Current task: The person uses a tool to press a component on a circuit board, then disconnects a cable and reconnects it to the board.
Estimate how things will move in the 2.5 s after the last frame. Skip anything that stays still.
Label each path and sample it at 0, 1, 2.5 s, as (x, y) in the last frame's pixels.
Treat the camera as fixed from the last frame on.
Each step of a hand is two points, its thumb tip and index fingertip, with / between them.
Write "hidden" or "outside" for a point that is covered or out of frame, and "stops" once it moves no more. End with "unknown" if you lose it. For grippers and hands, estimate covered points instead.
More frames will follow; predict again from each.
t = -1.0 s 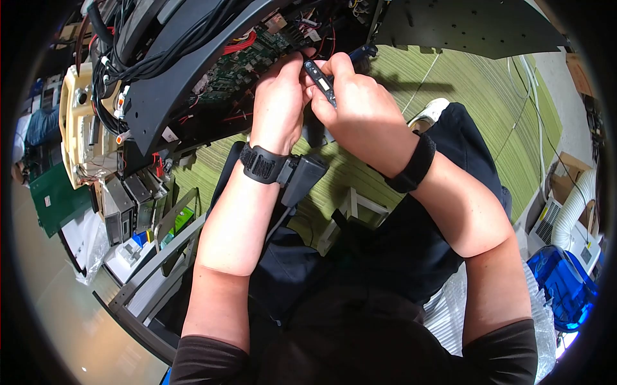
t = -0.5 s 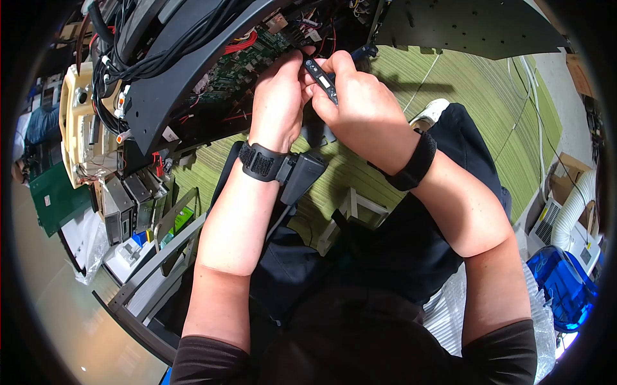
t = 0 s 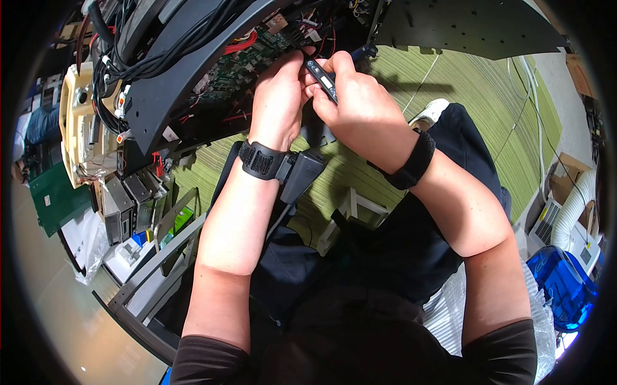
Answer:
black electric screwdriver: (322, 80) (326, 83) (304, 85)
left hand: (296, 53)/(311, 51) (295, 52)/(310, 51) (281, 56)/(308, 66)
right hand: (318, 90)/(334, 72) (319, 102)/(343, 89) (304, 57)/(295, 87)

